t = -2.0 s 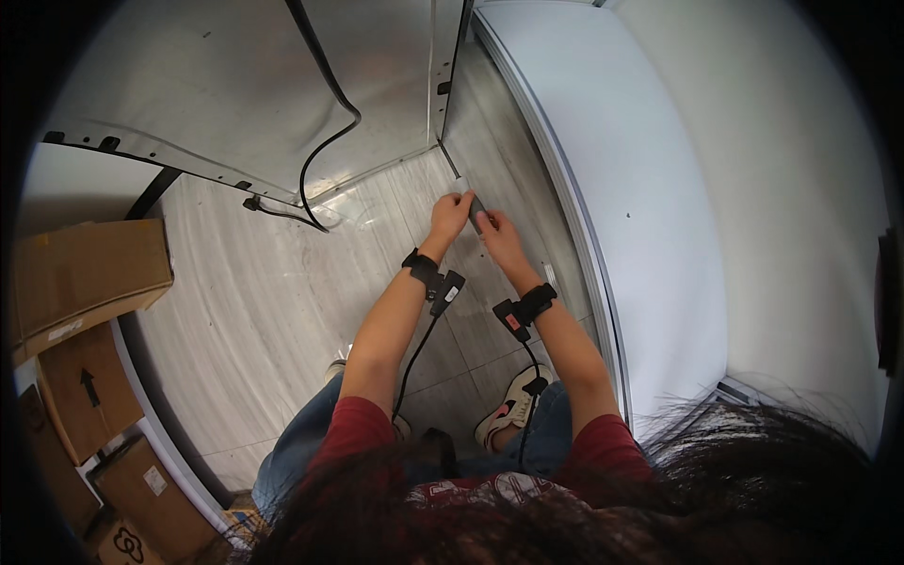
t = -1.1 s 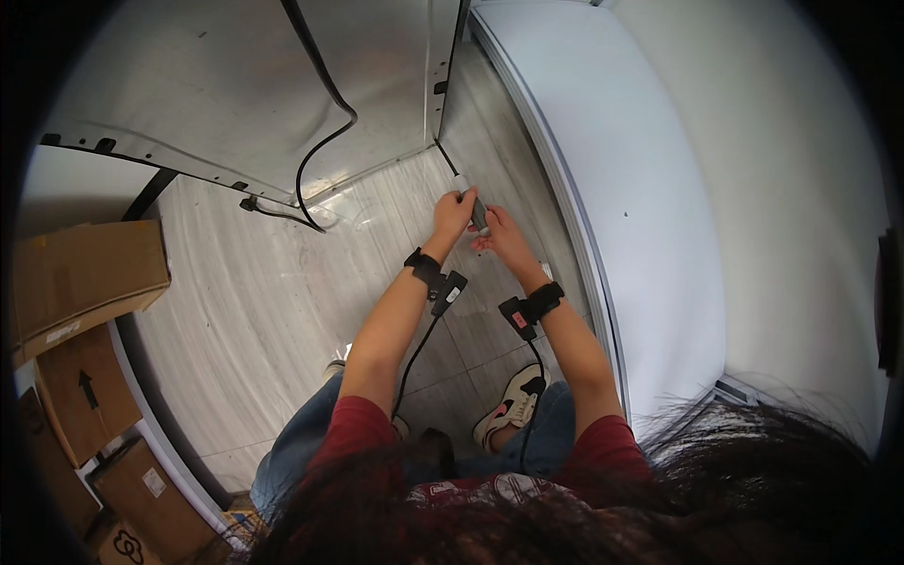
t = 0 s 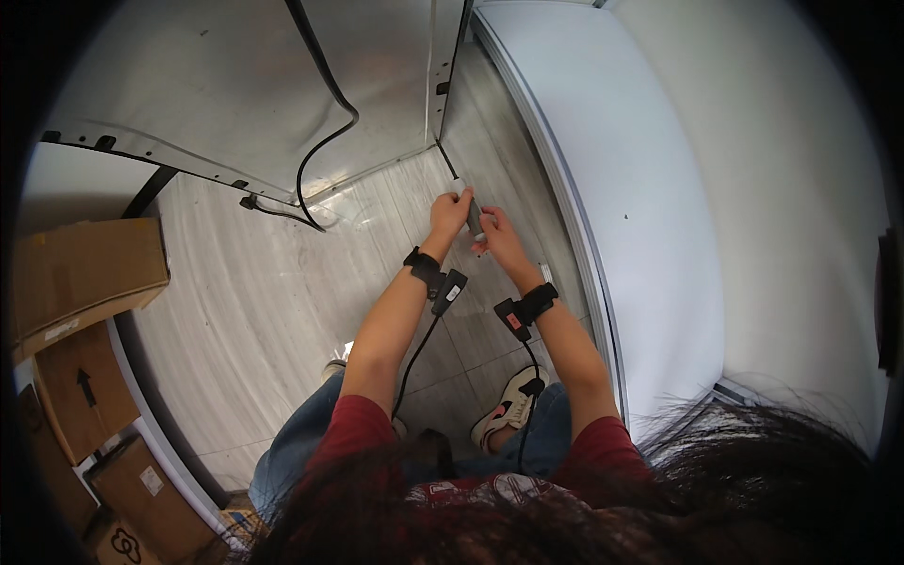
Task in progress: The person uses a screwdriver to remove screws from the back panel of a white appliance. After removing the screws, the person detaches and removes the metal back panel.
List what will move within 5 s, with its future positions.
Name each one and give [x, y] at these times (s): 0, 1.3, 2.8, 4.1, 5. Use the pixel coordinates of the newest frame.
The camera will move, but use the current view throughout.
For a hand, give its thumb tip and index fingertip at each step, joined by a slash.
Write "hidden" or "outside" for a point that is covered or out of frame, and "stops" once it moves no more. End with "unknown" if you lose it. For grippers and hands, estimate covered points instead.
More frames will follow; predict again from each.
gray-handled screwdriver: [460, 188] [457, 187] [466, 226] [485, 222] [421, 232]
left hand: [470, 186]/[462, 209] [465, 186]/[461, 205] [415, 175]/[425, 180] [433, 172]/[441, 183] [383, 215]/[391, 216]
right hand: [477, 217]/[477, 213] [476, 215]/[477, 212] [487, 242]/[480, 244] [495, 248]/[499, 229] [436, 261]/[438, 243]

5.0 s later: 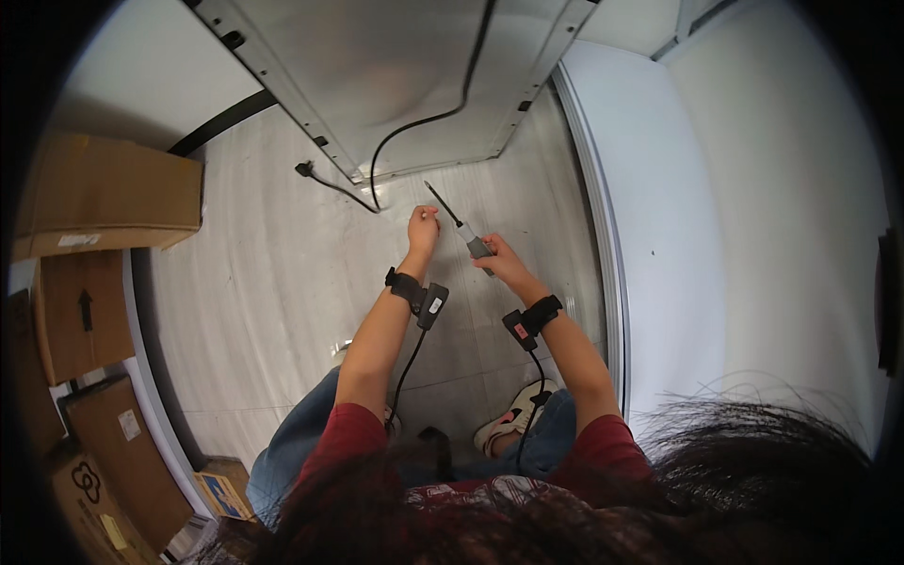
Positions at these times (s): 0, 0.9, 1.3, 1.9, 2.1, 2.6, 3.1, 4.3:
gray-handled screwdriver: [465, 232] [426, 236] [434, 233] [427, 232] [430, 231] stops
left hand: [431, 210]/[438, 212] [431, 225]/[428, 236] [428, 232]/[431, 241] [419, 239]/[429, 237] [420, 238]/[432, 237] [414, 240]/[421, 237] [428, 227]/[430, 240] [436, 228]/[433, 241]
right hand: [474, 261]/[478, 245] [428, 263]/[437, 253] [433, 259]/[445, 252] [429, 258]/[441, 253] [429, 256]/[441, 251] [424, 252]/[437, 245] [422, 251]/[433, 247] [432, 250]/[444, 241]

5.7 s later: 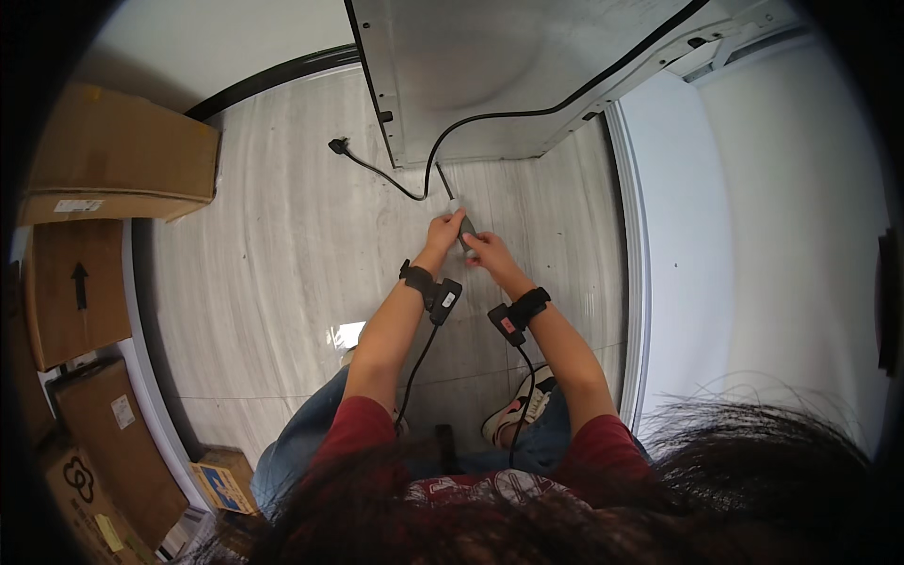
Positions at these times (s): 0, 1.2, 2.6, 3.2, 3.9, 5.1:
right hand: [466, 233]/[464, 240] [477, 230]/[483, 225] [465, 234]/[467, 238] [472, 236]/[485, 229] stops

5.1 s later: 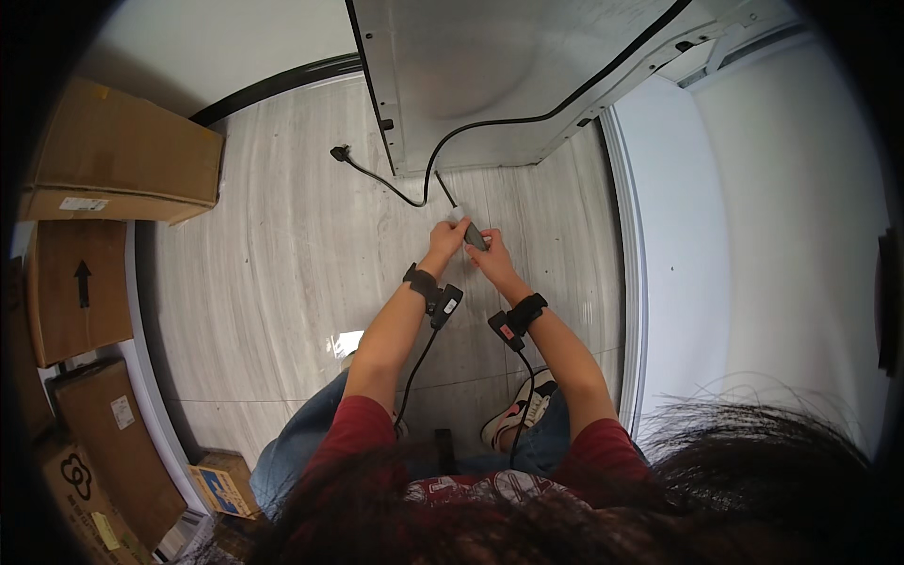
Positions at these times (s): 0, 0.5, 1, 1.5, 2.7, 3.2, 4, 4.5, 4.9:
gray-handled screwdriver: [459, 215] [467, 226] [481, 237] [489, 251] [510, 216] stops
left hand: [467, 216]/[461, 233] [474, 231]/[466, 246] [451, 196]/[439, 201] [448, 199]/[448, 203] [505, 218]/[509, 231] stops
right hand: [467, 245]/[479, 236] [472, 259]/[485, 244] [497, 275]/[497, 253] [508, 282]/[505, 264] [511, 233]/[516, 235] stops

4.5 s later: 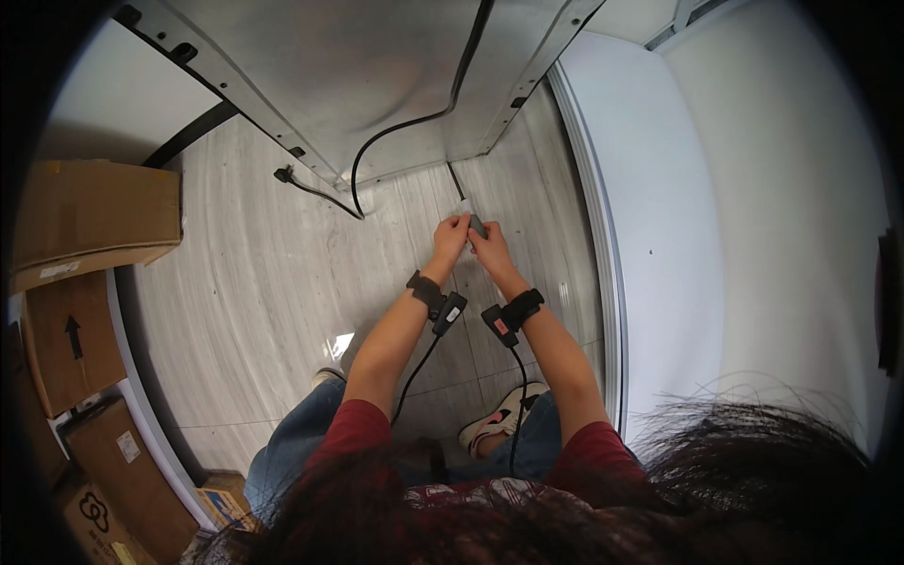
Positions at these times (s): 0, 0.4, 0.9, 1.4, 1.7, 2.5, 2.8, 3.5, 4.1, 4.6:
gray-handled screwdriver: [468, 208] [467, 208] [467, 207] [465, 207] [462, 206] [467, 205] [469, 206] [470, 208] [476, 218] [483, 225]
left hand: [468, 210]/[470, 223] [467, 212]/[469, 224] [467, 212]/[470, 224] [467, 212]/[468, 227] [464, 213]/[465, 231] [477, 213]/[474, 230] [480, 215]/[476, 233] [483, 216]/[477, 235] [484, 221]/[485, 240] [480, 219]/[468, 227]
right hand: [468, 230]/[476, 229] [467, 229]/[477, 227] [468, 228]/[477, 228] [466, 229]/[478, 226] [474, 235]/[470, 240] [479, 234]/[488, 230] [482, 234]/[491, 231] [485, 236]/[490, 235] [494, 232]/[486, 237] [503, 240]/[494, 246]

